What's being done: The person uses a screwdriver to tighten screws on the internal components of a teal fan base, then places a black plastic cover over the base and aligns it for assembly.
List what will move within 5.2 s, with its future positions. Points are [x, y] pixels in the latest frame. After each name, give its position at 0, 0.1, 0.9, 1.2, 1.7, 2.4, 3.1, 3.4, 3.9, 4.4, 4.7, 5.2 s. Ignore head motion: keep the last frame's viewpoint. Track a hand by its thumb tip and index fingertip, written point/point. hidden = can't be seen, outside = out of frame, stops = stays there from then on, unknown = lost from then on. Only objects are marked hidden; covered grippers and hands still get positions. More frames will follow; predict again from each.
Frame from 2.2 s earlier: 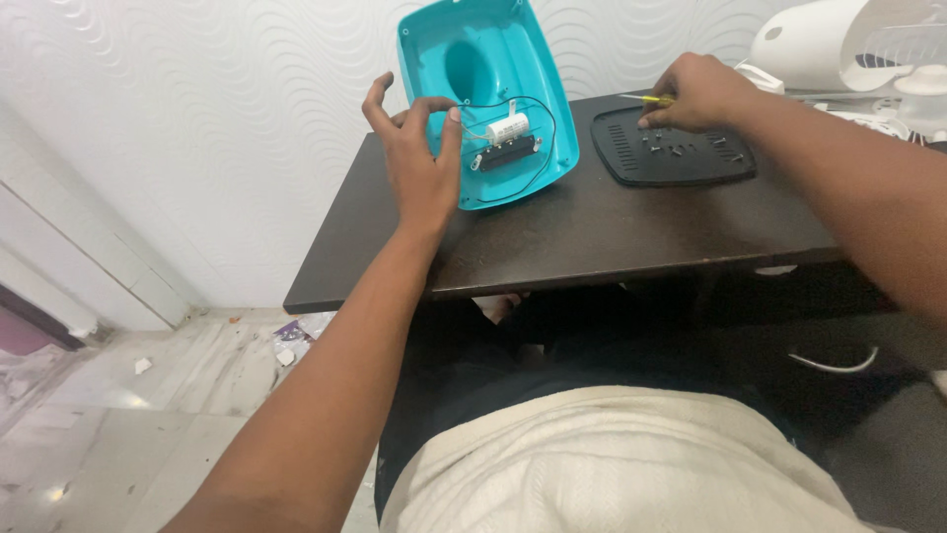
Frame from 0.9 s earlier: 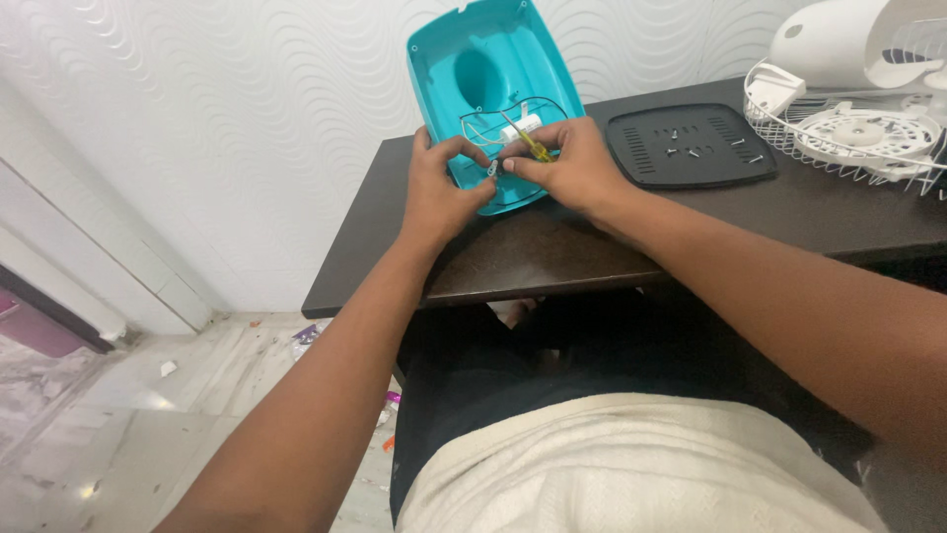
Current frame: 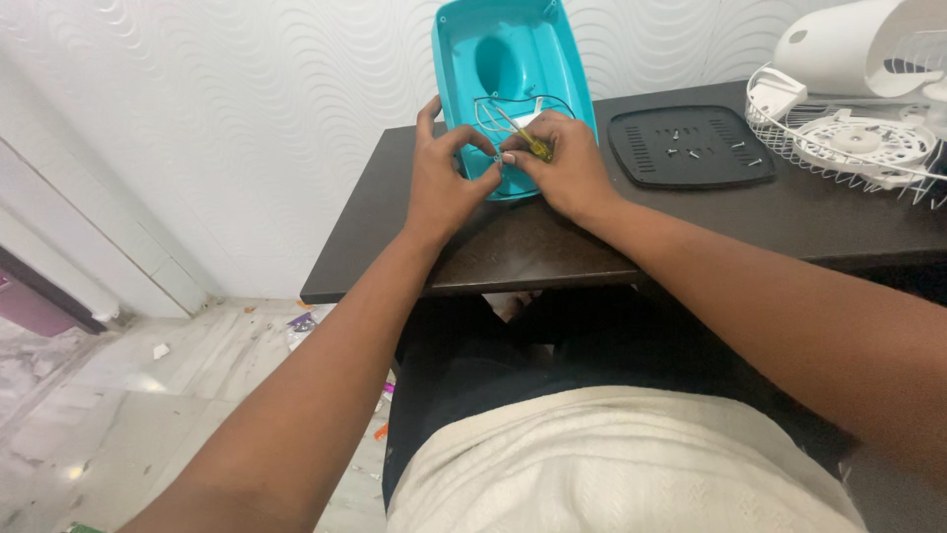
right hand: [507, 161]/[506, 147] [506, 161]/[505, 147] [508, 161]/[505, 146] [507, 160]/[507, 145] [508, 161]/[509, 148] [509, 155]/[518, 148] [512, 152]/[519, 146] [510, 153]/[519, 148] [535, 129]/[543, 117] [539, 142]/[541, 122] [534, 150]/[538, 125] [529, 149]/[533, 129]

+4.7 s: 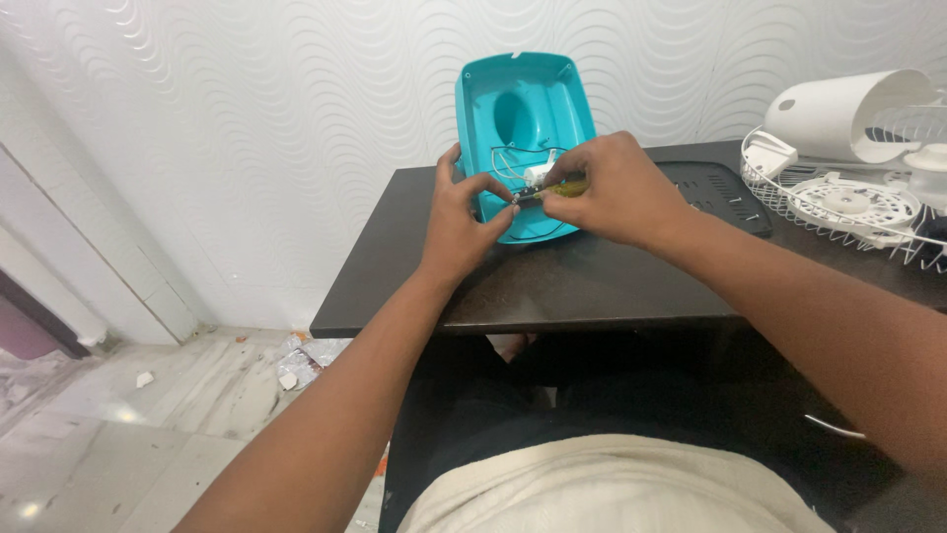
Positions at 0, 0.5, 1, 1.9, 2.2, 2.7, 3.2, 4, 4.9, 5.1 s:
yellow screwdriver: [553, 190] [549, 193] [543, 194] [542, 185] [534, 189] [548, 176] stops

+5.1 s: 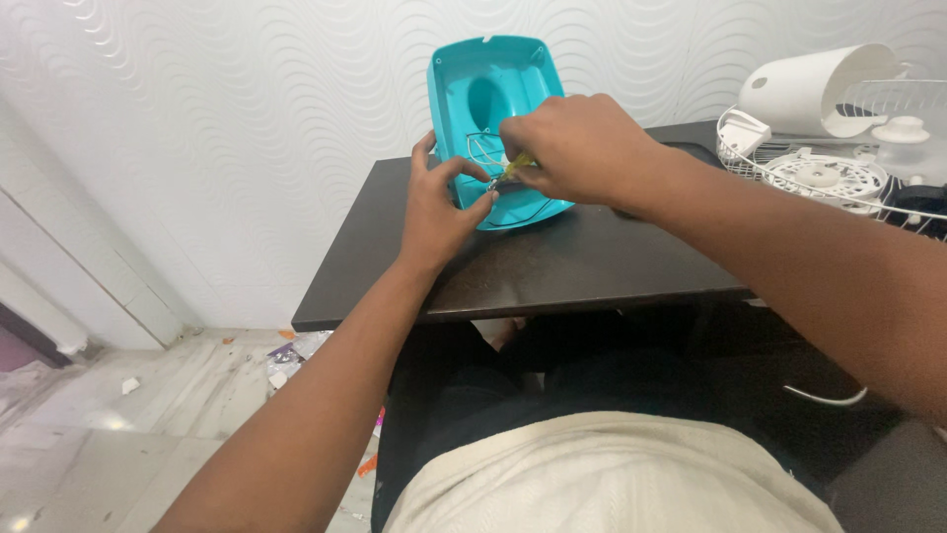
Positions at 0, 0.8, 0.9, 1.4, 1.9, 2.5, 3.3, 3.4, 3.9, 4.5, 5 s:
yellow screwdriver: [515, 164] [506, 178] [505, 178] [501, 181] [531, 171] [561, 160] [524, 147] [528, 134] [524, 135] [534, 142] [580, 124]
white capacitor with wires: [507, 161] [507, 161] [507, 161] [507, 161] [507, 161] [507, 161] [505, 171] [505, 165] [493, 163] [492, 156] [520, 133]
left hand: [492, 199]/[482, 179] [494, 199]/[484, 177] [491, 201]/[482, 180] [496, 207]/[483, 184] [498, 209]/[484, 185] [493, 211]/[477, 186] [499, 212]/[483, 192] [506, 197]/[483, 178] [518, 184]/[485, 148] [504, 173]/[467, 128] [507, 173]/[484, 150]
right hand: [518, 179]/[527, 157] [511, 194]/[533, 173] [508, 191]/[534, 176] [519, 188]/[537, 176] [510, 185]/[530, 171] [548, 174]/[568, 163] [519, 173]/[520, 147] [519, 161]/[520, 144] [506, 153]/[504, 148] [506, 155]/[507, 148] [541, 136]/[557, 144]

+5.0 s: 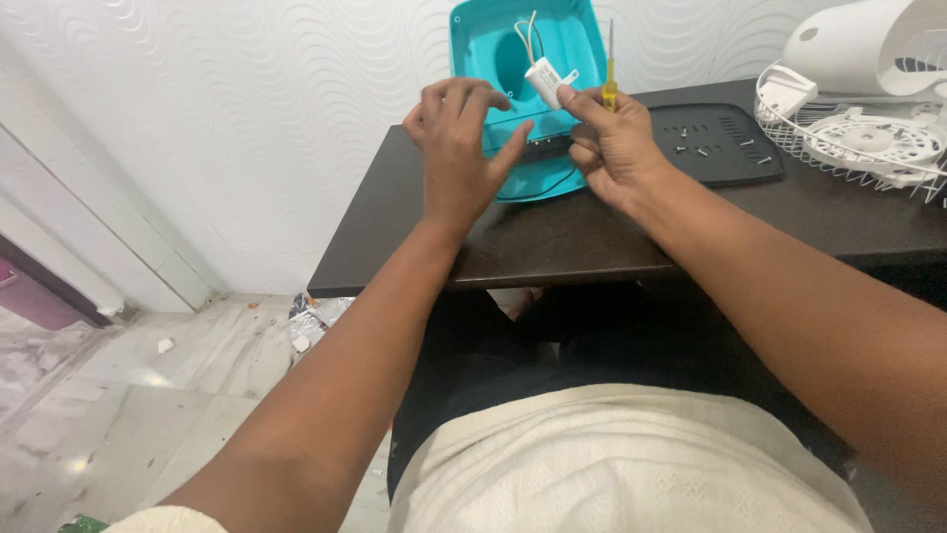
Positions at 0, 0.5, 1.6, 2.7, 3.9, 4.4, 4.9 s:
yellow screwdriver: [610, 77] [573, 94] [573, 120] [569, 101] [589, 38] [621, 52] [623, 59]
white capacitor with wires: [546, 83] [522, 102] [515, 79] [513, 85] [537, 73] [557, 68] [552, 68]
left hand: [530, 132]/[505, 106] [535, 138]/[517, 63] [516, 111]/[504, 81] [526, 130]/[525, 115] [518, 83]/[536, 54] unknown
right hand: [567, 92]/[584, 100] [538, 110]/[541, 111] [545, 109]/[550, 88] [532, 111]/[536, 104] [558, 59]/[553, 45] [563, 77]/[569, 79] [561, 75]/[571, 79]

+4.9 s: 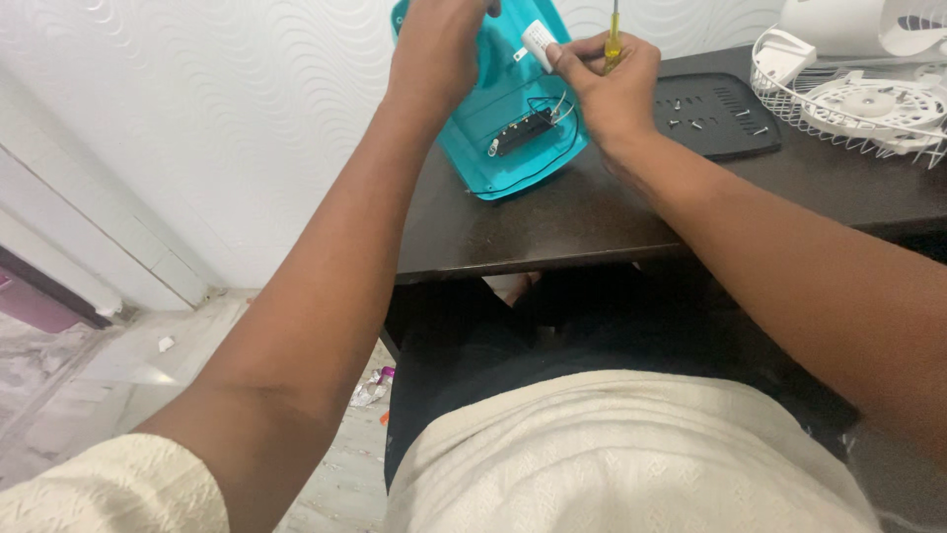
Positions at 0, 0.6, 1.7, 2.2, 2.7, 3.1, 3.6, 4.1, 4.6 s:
yellow screwdriver: [614, 33] [612, 37] [710, 2] [706, 70] [682, 62] [672, 61] [659, 6] [587, 4] [559, 15]
white capacitor with wires: [542, 44] [541, 50] [545, 56] [547, 52] [544, 54] [541, 55] [543, 54] [544, 57] [548, 65]
small metal screw: hidden hidden hidden hidden [685, 97] hidden hidden hidden [537, 36]
right hand: [551, 51]/[562, 55] [550, 57]/[563, 64] outside/[647, 19] [701, 118]/[707, 102] [687, 93]/[692, 85] [663, 91]/[669, 82] outside [543, 25]/[556, 38] [537, 54]/[545, 34]

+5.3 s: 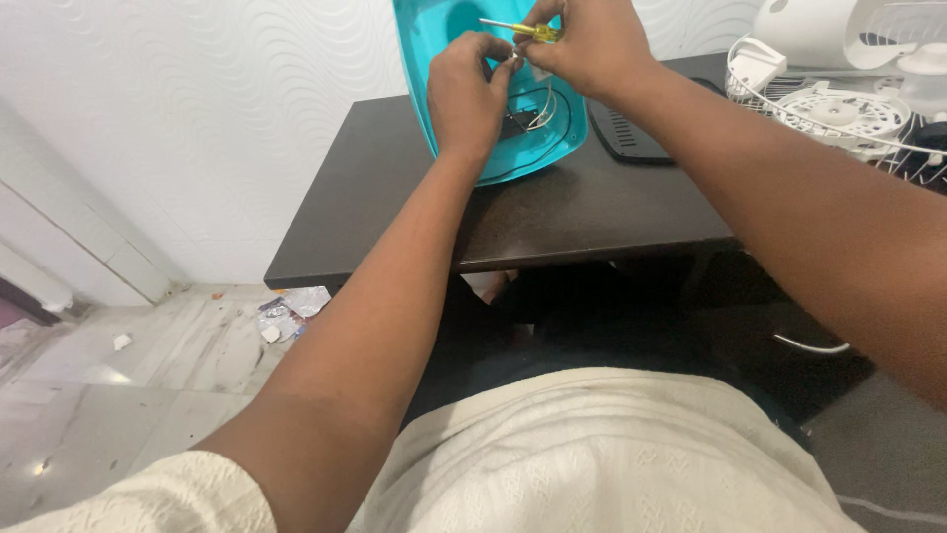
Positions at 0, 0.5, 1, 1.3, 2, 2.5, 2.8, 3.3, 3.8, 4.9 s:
yellow screwdriver: [527, 30] [513, 40] [519, 31] [513, 34] [519, 22] [517, 33] [513, 24] [517, 19] [522, 20] [552, 61]
white capacitor with wires: [539, 70] [537, 71] [535, 72] [534, 76] [536, 68] [536, 75] [537, 71] [532, 69] [531, 73] [544, 51]
right hand: [526, 49]/[530, 34] [519, 58]/[524, 38] [523, 49]/[525, 32] [524, 57]/[528, 36] [527, 46]/[518, 28] [523, 62]/[527, 38] [520, 59]/[523, 33] [524, 54]/[524, 33] [518, 57]/[521, 39] [541, 93]/[532, 48]

